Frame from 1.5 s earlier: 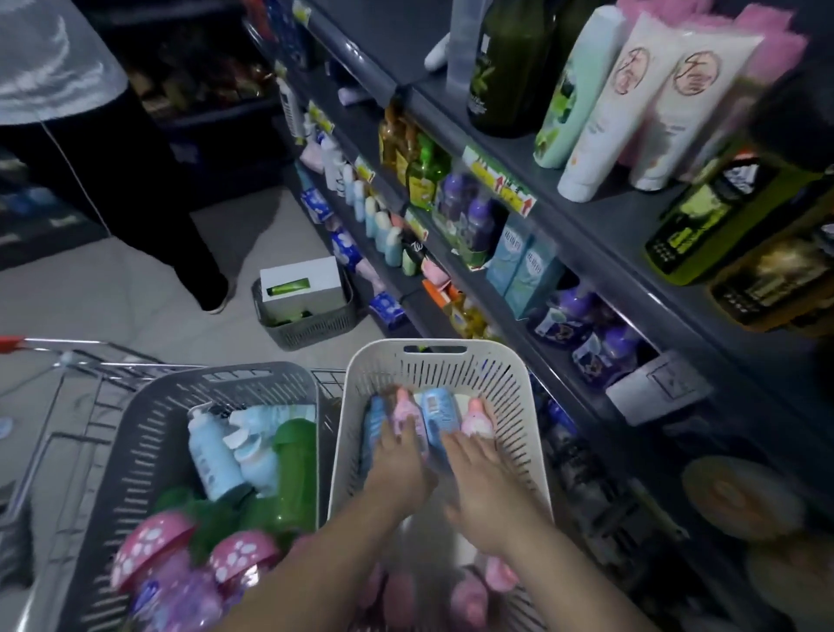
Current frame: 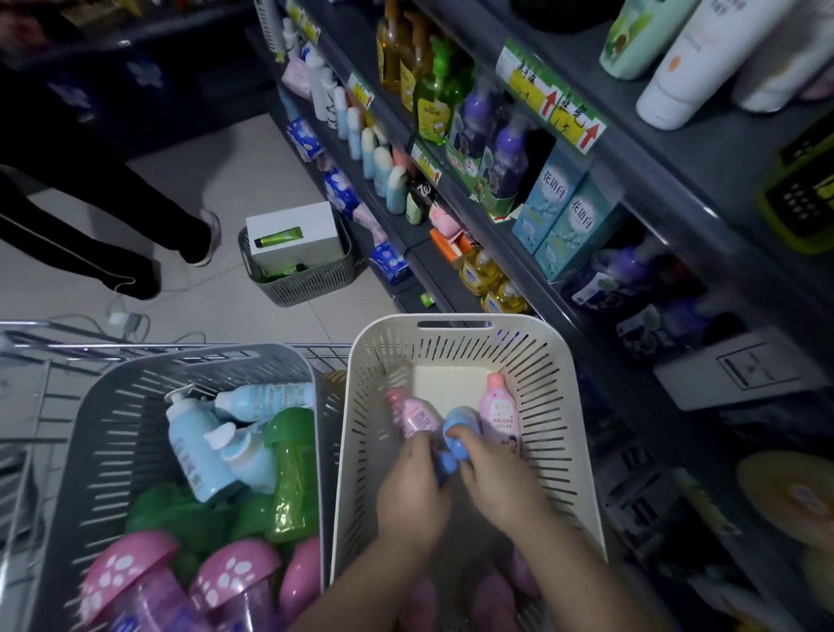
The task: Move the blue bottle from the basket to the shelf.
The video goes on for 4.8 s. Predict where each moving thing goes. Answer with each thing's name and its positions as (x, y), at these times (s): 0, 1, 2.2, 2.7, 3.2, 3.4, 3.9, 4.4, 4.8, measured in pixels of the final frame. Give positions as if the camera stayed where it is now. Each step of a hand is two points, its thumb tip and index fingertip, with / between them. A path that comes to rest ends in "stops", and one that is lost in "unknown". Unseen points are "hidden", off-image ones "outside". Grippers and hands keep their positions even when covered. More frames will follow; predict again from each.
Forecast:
blue baby wash bottle: (443, 464) (477, 495) hidden hidden hidden hidden hidden hidden hidden
blue baby wash bottle: (461, 430) (557, 521) hidden hidden hidden hidden hidden hidden hidden
left hand: (446, 469)/(442, 453) (488, 414)/(506, 401) unknown
right hand: (460, 456)/(446, 426) (584, 461)/(560, 422) unknown

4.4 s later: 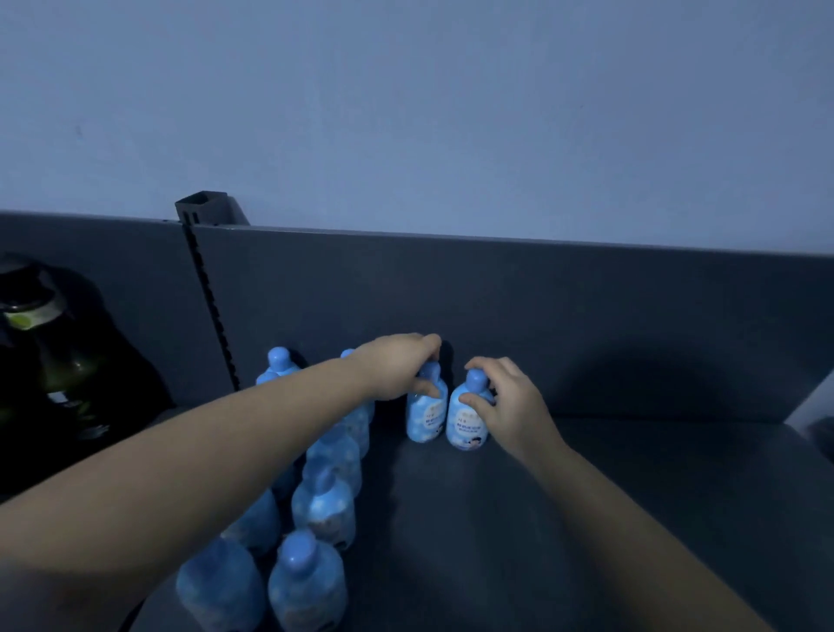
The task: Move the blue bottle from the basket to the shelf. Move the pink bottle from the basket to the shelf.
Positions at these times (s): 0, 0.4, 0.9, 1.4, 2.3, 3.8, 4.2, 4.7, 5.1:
blue baby wash bottle: (426, 407) (409, 397) (406, 396) (407, 395) (409, 381) stops
blue baby wash bottle: (469, 413) (469, 399) (468, 397) (460, 397) (466, 385) stops
left hand: (438, 389)/(428, 361) (407, 371)/(413, 352) (404, 372)/(411, 348) (400, 378)/(417, 345) (83, 544)/(42, 415) outside outside outside outside
right hand: (466, 399)/(467, 371) (468, 383)/(466, 353) (468, 380)/(465, 354) (464, 388)/(459, 351) (207, 455)/(219, 350) outside outside outside outside

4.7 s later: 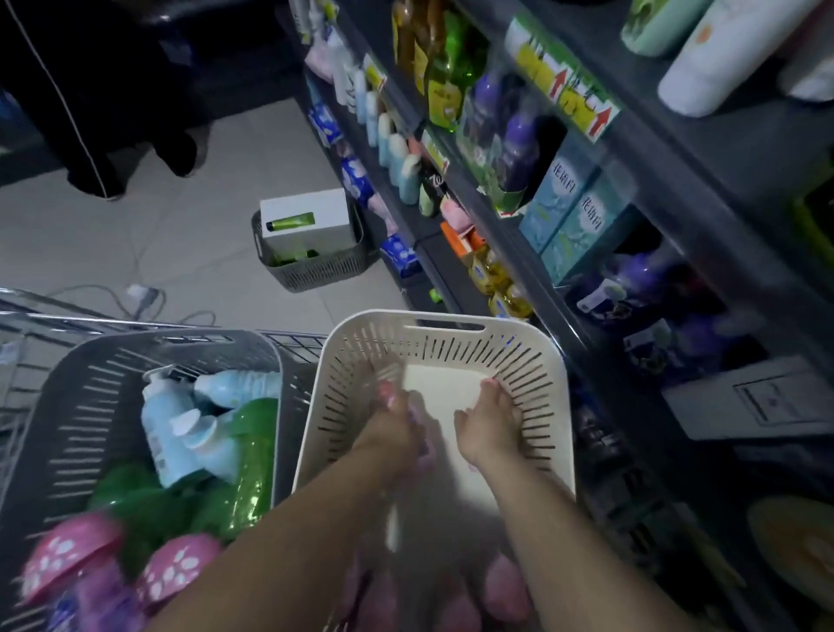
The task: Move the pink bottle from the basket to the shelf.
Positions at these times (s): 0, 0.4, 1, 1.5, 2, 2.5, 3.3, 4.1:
pink baby wash bottle: (413, 427) (413, 437) (412, 460) outside hidden hidden hidden hidden
pink baby wash bottle: (487, 407) (467, 474) (465, 471) outside hidden hidden hidden hidden
left hand: (418, 429)/(406, 396) (417, 430)/(396, 401) (446, 404)/(441, 389) (689, 468)/(713, 452) unknown
right hand: (461, 408)/(489, 379) (445, 426)/(453, 442) (470, 430)/(479, 415) (817, 554)/(822, 529) unknown

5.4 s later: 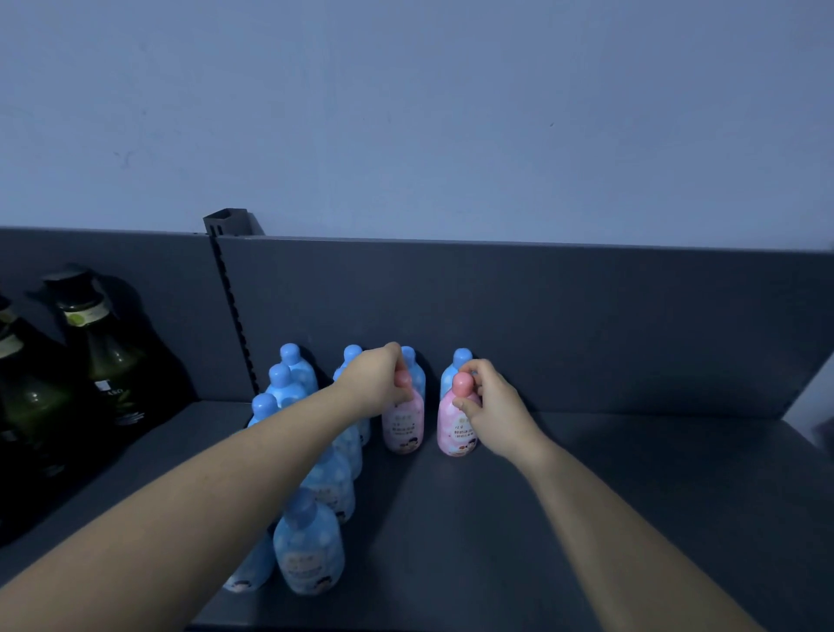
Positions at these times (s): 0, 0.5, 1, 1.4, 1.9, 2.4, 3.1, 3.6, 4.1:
pink baby wash bottle: (456, 420) (453, 419) (451, 422) (455, 425) (474, 455) (474, 455) hidden hidden hidden
left hand: (404, 387)/(398, 377) (406, 388)/(399, 379) (406, 385)/(400, 375) (401, 382)/(401, 380) (394, 383)/(391, 337) (232, 456)/(207, 380) outside unknown
right hand: (461, 399)/(459, 380) (460, 398)/(464, 383) (459, 401)/(465, 384) (456, 395)/(466, 386) (429, 384)/(444, 347) (283, 417)/(311, 361) outside outside outside

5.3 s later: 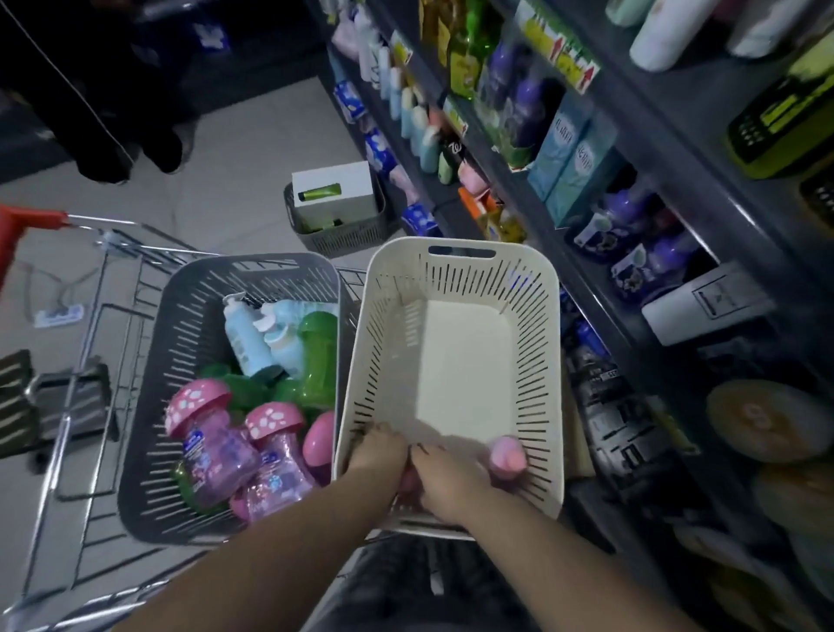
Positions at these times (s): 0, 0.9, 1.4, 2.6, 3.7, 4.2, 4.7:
pink baby wash bottle: hidden (432, 405) (434, 385) (533, 404) hidden hidden hidden
pink baby wash bottle: (409, 480) (481, 407) (465, 406) (630, 488) hidden hidden hidden
left hand: (388, 438)/(386, 435) (436, 425)/(439, 390) (452, 400)/(446, 377) (592, 301)/(565, 325) unknown
right hand: (422, 487)/(411, 457) (478, 415)/(479, 393) (471, 395)/(470, 374) (638, 328)/(625, 339) unknown

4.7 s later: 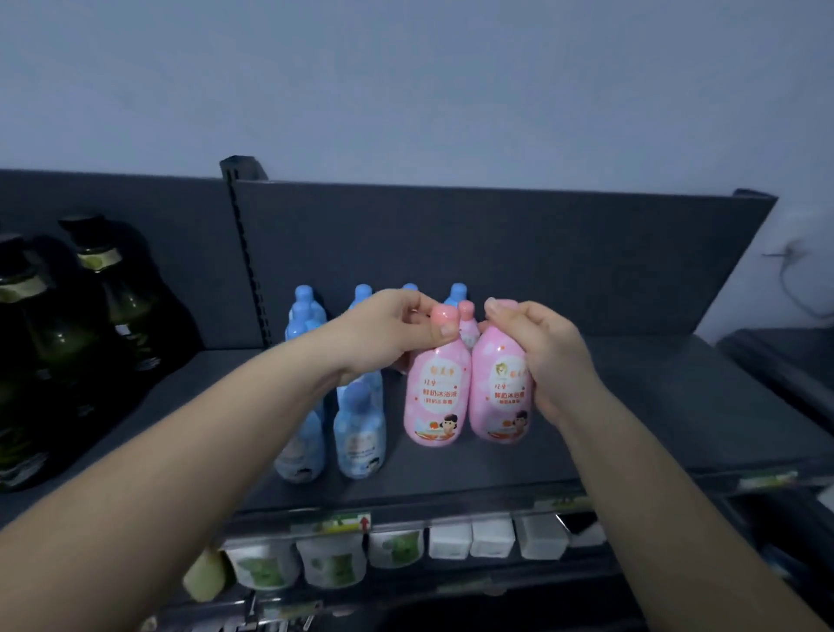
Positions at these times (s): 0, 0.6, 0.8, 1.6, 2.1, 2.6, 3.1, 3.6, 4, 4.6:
pink baby wash bottle: (438, 383) (433, 354) (438, 354) (437, 349) (437, 351) (440, 354) (464, 348) (464, 348) hidden hidden
pink baby wash bottle: (500, 381) (478, 348) (489, 348) (496, 340) (496, 342) (512, 340) (524, 356) (524, 356) hidden hidden
left hand: (464, 325)/(451, 335) (440, 343)/(433, 332) (433, 341)/(422, 332) (418, 340)/(408, 329) (419, 342)/(408, 328) (424, 340)/(422, 320) (408, 333)/(389, 281) (213, 457)/(155, 391) outside outside
right hand: (486, 308)/(489, 329) (459, 349)/(469, 345) (464, 349)/(476, 345) (458, 339)/(465, 334) (457, 340)/(469, 335) (465, 332)/(479, 334) (430, 338)/(428, 305) (300, 383)/(281, 326) outside outside

